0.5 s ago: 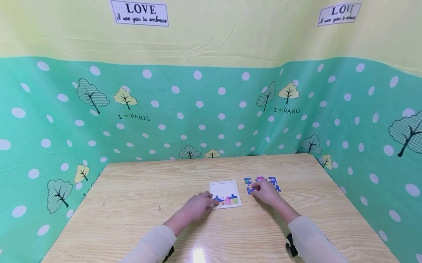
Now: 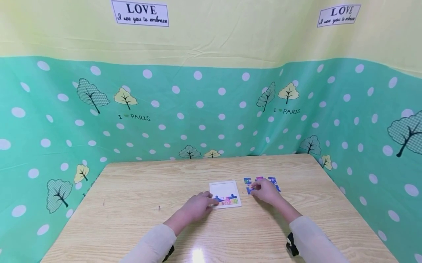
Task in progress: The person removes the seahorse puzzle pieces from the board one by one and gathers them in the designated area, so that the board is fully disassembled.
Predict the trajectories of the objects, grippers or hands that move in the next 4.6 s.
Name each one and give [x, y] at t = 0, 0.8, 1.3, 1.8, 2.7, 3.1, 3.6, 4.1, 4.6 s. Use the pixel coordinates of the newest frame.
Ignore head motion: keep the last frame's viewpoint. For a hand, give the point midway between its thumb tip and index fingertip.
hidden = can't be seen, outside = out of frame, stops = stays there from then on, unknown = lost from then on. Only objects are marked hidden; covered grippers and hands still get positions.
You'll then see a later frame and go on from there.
right hand: [249, 191] [234, 196] [230, 199] stops

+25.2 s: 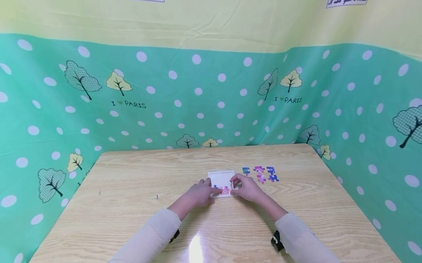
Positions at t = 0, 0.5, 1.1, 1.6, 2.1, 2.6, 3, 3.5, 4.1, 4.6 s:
blue and yellow-green puzzle piece: [232, 186] [234, 185] [240, 184] [246, 184] [253, 184] [259, 184] [267, 183] [273, 183] [279, 184] [282, 185]
right hand: [228, 189] [230, 189] [237, 188] [242, 188] [249, 186] [256, 187] [264, 186] [270, 185] [276, 187] [280, 189]

